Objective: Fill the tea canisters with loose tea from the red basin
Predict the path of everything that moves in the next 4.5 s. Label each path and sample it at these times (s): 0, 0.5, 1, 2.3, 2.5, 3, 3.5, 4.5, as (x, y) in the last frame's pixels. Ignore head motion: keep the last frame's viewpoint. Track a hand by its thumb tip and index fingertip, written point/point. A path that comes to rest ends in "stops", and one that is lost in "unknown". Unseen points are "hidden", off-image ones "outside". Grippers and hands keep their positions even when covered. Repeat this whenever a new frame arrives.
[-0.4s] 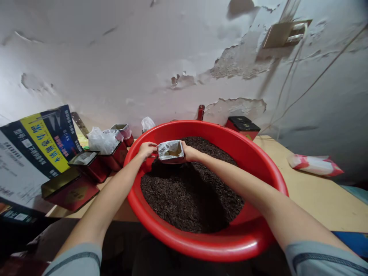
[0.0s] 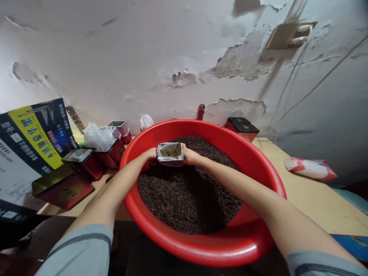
open red tea tin with plastic liner: (170, 154) (171, 153) (170, 156) (172, 160) (174, 161) (163, 157) (162, 151) (168, 154)
right hand: (179, 167)/(178, 146) (182, 166)/(180, 146) (197, 159)/(202, 145) (206, 159)/(205, 153) (189, 152)/(190, 149) (167, 133)/(161, 144) (192, 161)/(198, 151) (189, 140)/(189, 135)

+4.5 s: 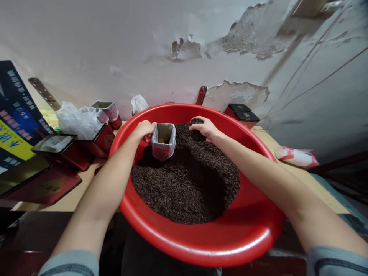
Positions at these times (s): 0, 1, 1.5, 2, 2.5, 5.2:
left hand: (157, 123)/(157, 132) (155, 128)/(156, 130) (156, 127)/(155, 127) (157, 126)/(156, 125) (156, 128)/(157, 125) (166, 147)/(168, 146)
right hand: (189, 128)/(188, 121) (168, 119)/(168, 115) (198, 180)/(191, 153) (191, 157)/(185, 146) (163, 120)/(165, 115) (190, 177)/(183, 168)

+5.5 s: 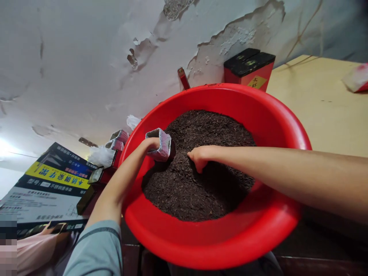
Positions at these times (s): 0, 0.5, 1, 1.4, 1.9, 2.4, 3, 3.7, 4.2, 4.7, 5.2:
open red tea tin with plastic liner: (159, 146) (158, 147) (157, 152) (157, 153) (159, 155) (158, 148) (159, 152) hidden hidden (159, 148) (159, 148)
left hand: (164, 152)/(165, 151) (145, 136)/(146, 135) (147, 150)/(149, 150) (147, 150)/(150, 150) (148, 156)/(152, 155) (148, 142)/(149, 142) (147, 146)/(149, 147) unknown
right hand: (201, 174)/(191, 166) (173, 138)/(170, 132) (141, 141)/(143, 131) (144, 140)/(143, 139) (183, 150)/(189, 140) (184, 140)/(187, 139) (133, 128)/(139, 129) (180, 170)/(185, 152) (194, 176)/(188, 166) (193, 158)/(187, 159) (182, 185)/(173, 162)

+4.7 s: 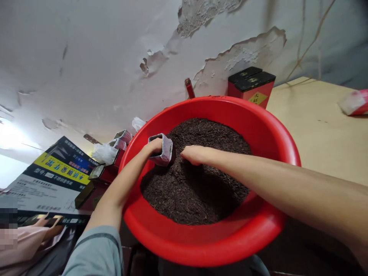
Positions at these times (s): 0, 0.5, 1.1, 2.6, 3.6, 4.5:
left hand: (166, 149)/(166, 150) (160, 148)/(164, 148) (150, 137)/(155, 134) (142, 133)/(145, 132) (153, 134)/(158, 135) (148, 127)/(156, 125)
right hand: (193, 162)/(187, 163) (181, 188)/(174, 165) (177, 165)/(171, 161) (150, 144)/(143, 136) (169, 134)/(171, 130) (145, 127)/(148, 126)

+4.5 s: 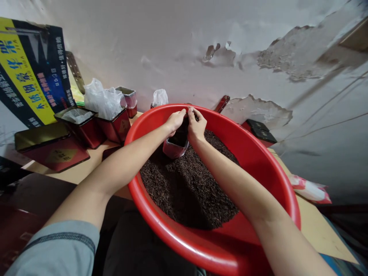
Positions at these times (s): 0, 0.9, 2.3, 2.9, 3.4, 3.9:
left hand: (185, 108)/(191, 113) (178, 144)/(180, 142) (175, 119)/(178, 121) (175, 118)/(178, 120) (176, 142)/(180, 144) (178, 138)/(179, 140)
right hand: (190, 108)/(186, 107) (191, 166)/(196, 159) (194, 111)/(191, 114) (185, 113)/(184, 123) (209, 168)/(213, 161) (225, 183)/(214, 175)

